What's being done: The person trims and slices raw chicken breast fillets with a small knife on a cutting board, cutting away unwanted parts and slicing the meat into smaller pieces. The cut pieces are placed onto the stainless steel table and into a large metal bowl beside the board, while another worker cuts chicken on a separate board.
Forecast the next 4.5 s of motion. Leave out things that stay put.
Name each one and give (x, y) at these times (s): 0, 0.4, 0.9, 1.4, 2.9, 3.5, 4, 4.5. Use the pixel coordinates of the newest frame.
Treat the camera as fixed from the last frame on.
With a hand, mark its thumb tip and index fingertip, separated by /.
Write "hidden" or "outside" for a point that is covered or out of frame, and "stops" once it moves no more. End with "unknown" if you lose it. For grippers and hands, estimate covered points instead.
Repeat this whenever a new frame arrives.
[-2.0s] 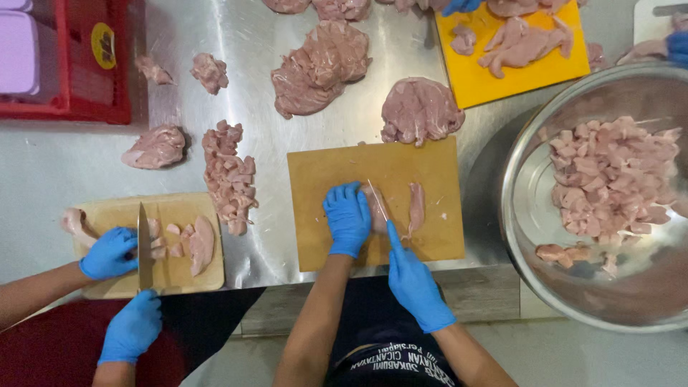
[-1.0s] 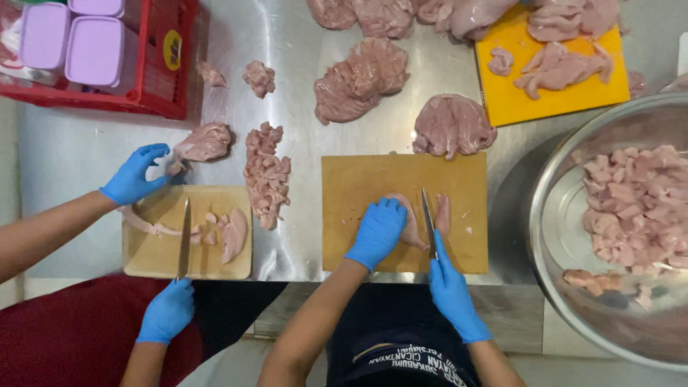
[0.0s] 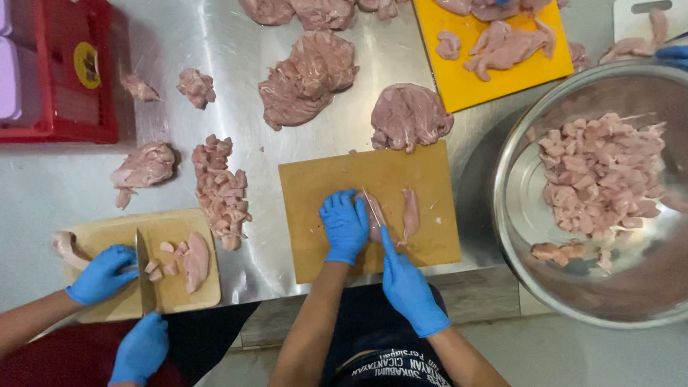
small kitchen knife: (381, 226) (371, 207) (370, 238) (405, 248) (357, 221) (365, 220) (381, 254) (403, 245)
left hand: (361, 200)/(353, 191) (361, 205)/(352, 195) (353, 207)/(344, 199) (361, 201)/(351, 194) (351, 207)/(346, 209) (356, 205)/(350, 200) stops
right hand: (388, 262)/(388, 227) (377, 249)/(379, 215) (375, 282)/(379, 247) (412, 283)/(413, 254) (358, 254)/(364, 221) (371, 262)/(374, 229) (388, 293)/(387, 261) (405, 281)/(409, 251)

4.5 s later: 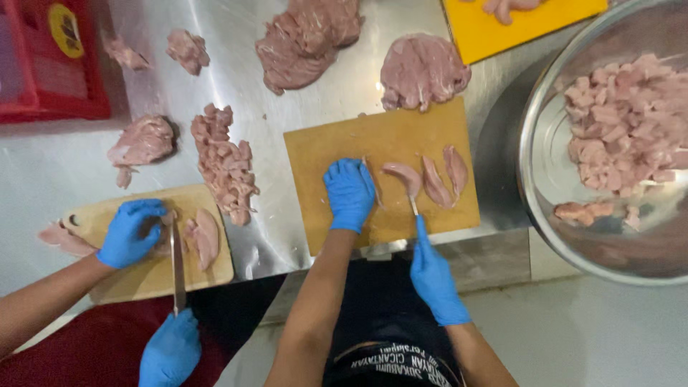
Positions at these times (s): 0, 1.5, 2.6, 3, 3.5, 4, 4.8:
small kitchen knife: (416, 213) (371, 177) (387, 180) (381, 170) (389, 192) (402, 175) (382, 194)
small chicken breast piece: (367, 183) (370, 184) (380, 177) (378, 165) (383, 182) (387, 167) (382, 176)
left hand: (365, 166)/(359, 163) (373, 184)/(366, 174) (384, 196)/(383, 184) (378, 186)/(382, 173) (378, 194)/(380, 179) (380, 188)/(381, 178) (377, 173)/(373, 166)
right hand: (419, 249)/(424, 219) (384, 223)/(377, 184) (392, 224)/(394, 186) (389, 209)/(391, 173) (394, 228)/(395, 194) (418, 209)/(411, 188) (380, 235)/(390, 199)

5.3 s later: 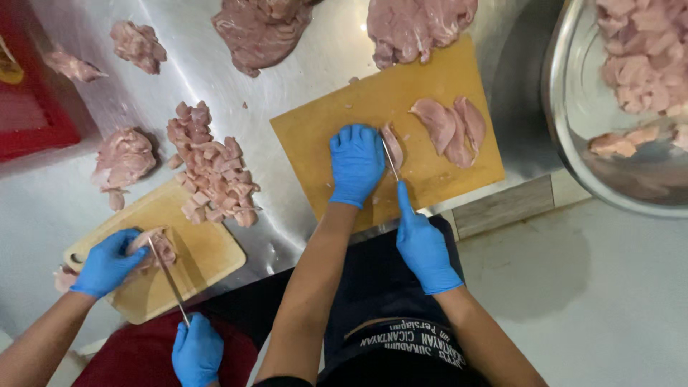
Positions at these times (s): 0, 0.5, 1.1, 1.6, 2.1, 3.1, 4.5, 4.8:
small kitchen knife: (397, 177) (464, 191) (506, 137) (498, 114) (440, 119) (460, 138) (416, 146) (403, 131)
bunch of chicken strips: (451, 129) (451, 129) (450, 115) (403, 132) (161, 191) (137, 197) stops
pointed chicken breast fillet: (125, 158) (125, 158) (125, 158) (125, 158) (125, 158) (254, 108) (379, 123) (381, 121)
left hand: (378, 143)/(371, 137) (383, 143)/(372, 137) (473, 120)/(425, 87) (402, 111)/(386, 95) (190, 166)/(173, 150) (255, 124)/(244, 108) (383, 146)/(383, 127) (391, 144)/(385, 127)
right hand: (407, 223)/(404, 188) (479, 229)/(478, 195) (506, 169)/(512, 136) (505, 147)/(504, 113) (457, 146)/(450, 115) (467, 175)/(470, 137) (447, 174)/(430, 149) (429, 153)/(411, 131)

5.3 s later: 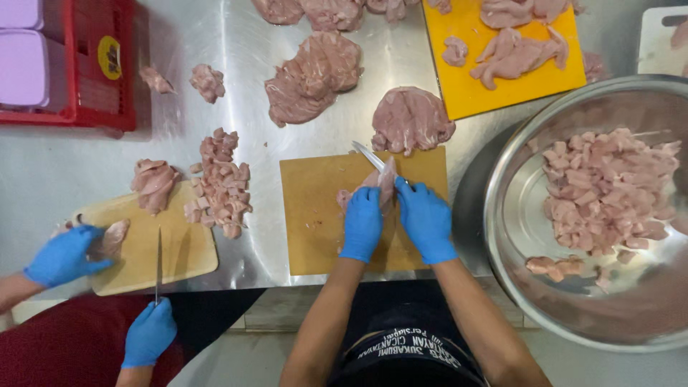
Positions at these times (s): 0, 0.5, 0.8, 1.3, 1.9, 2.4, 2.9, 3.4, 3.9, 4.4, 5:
small kitchen knife: (387, 170) (403, 170) (419, 145) (420, 228) (357, 213) (348, 229) (370, 248) (415, 244) (411, 253) (436, 257) (444, 241)
pointed chicken breast fillet: (372, 190) (381, 189) (379, 198) (372, 202) (368, 200) (364, 204) (366, 206) (366, 206) (366, 206) (384, 206) (380, 193)
thin chicken trimming: hidden hidden hidden hidden (349, 196) (337, 198) (288, 224) (252, 218) hidden hidden hidden
left hand: (378, 205)/(378, 195) (378, 204)/(380, 195) (378, 215)/(380, 203) (360, 200)/(355, 192) (346, 204)/(345, 194) (335, 206)/(333, 194) (280, 223)/(278, 215) (247, 223)/(244, 213) (253, 200)/(237, 192) (395, 202)/(380, 192) (362, 232)/(364, 219)
right hand: (407, 202)/(404, 187) (430, 192)/(415, 175) (445, 179)/(441, 160) (419, 251)/(422, 236) (362, 232)/(360, 206) (352, 252)/(353, 221) (386, 277)/(379, 249) (431, 268)/(415, 242) (429, 285)/(426, 258) (441, 291)/(447, 264) (445, 276)/(450, 243)

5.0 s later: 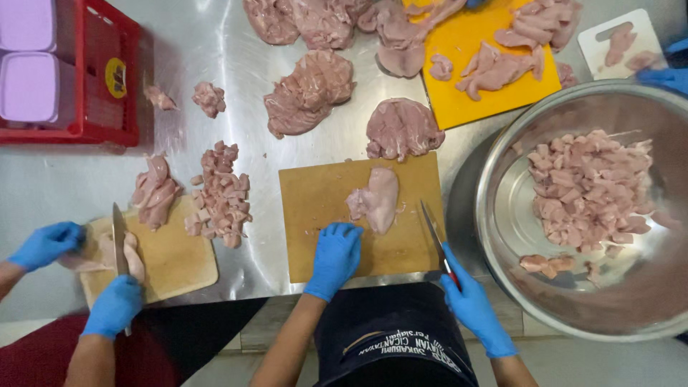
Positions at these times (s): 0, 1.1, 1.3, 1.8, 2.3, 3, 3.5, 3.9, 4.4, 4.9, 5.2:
small kitchen knife: (440, 245) (371, 223) (364, 212) (401, 264) (361, 235) (375, 242) (410, 260) (430, 282) (382, 216) (365, 216) (362, 211)
pointed chicken breast fillet: (376, 200) (382, 201) (385, 202) (379, 203) (369, 203) (373, 204) (373, 204) (373, 204) (368, 206) (358, 209) (357, 211)
small fatty chicken scrap: hidden (352, 197) (354, 199) (344, 198) (332, 205) (274, 171) (156, 70) stops
lump of chicken trimmings: (209, 98) (209, 98) (209, 98) (209, 98) (209, 98) (209, 98) (209, 98) (200, 81) (193, 80) stops
left hand: (360, 239)/(362, 226) (354, 201)/(348, 198) (354, 204)/(352, 197) (347, 202)/(346, 197) (337, 210)/(333, 208) (278, 172)/(278, 172) (252, 135)/(244, 117) (200, 97)/(194, 94) (356, 200)/(350, 185) (351, 195)/(342, 183) (350, 196)/(342, 187)
right hand: (443, 279)/(446, 247) (373, 263)/(377, 230) (363, 253)/(370, 217) (413, 304)/(403, 275) (373, 281)/(372, 246) (387, 280)/(383, 249) (425, 293)/(420, 265) (429, 295)/(431, 269) (388, 258)/(389, 225) (372, 256)/(375, 222) (368, 246)/(368, 213)

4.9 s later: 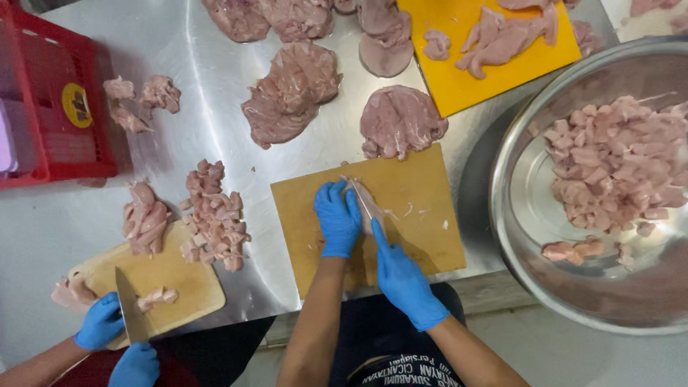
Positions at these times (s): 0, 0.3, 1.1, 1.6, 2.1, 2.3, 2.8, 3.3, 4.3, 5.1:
small kitchen knife: (370, 216) (366, 211) (366, 212) (369, 214) (374, 213) (367, 200) (397, 250) (376, 208) (352, 189) (373, 235)
pointed chicken breast fillet: (361, 205) (361, 207) (363, 207) (372, 213) (378, 214) (373, 206) (357, 202) (363, 197) (363, 212) (359, 209)
curved chicken slice: hidden hidden hidden hidden hidden hidden (403, 239) (435, 229) stops
left hand: (352, 193)/(341, 182) (351, 195)/(341, 186) (354, 199)/(341, 188) (363, 205)/(349, 192) (367, 201)/(353, 188) (361, 194)/(347, 183) (347, 178)/(334, 166) (347, 188)/(338, 176) (356, 196)/(348, 186) (348, 193)/(338, 183)
right hand: (382, 257)/(381, 222) (376, 247)/(373, 213) (375, 246)/(372, 213) (384, 254)/(376, 217) (386, 247)/(381, 213) (383, 241)/(376, 208) (423, 296)/(410, 263) (385, 248)/(386, 215) (364, 225)/(362, 191) (385, 269)/(379, 238)

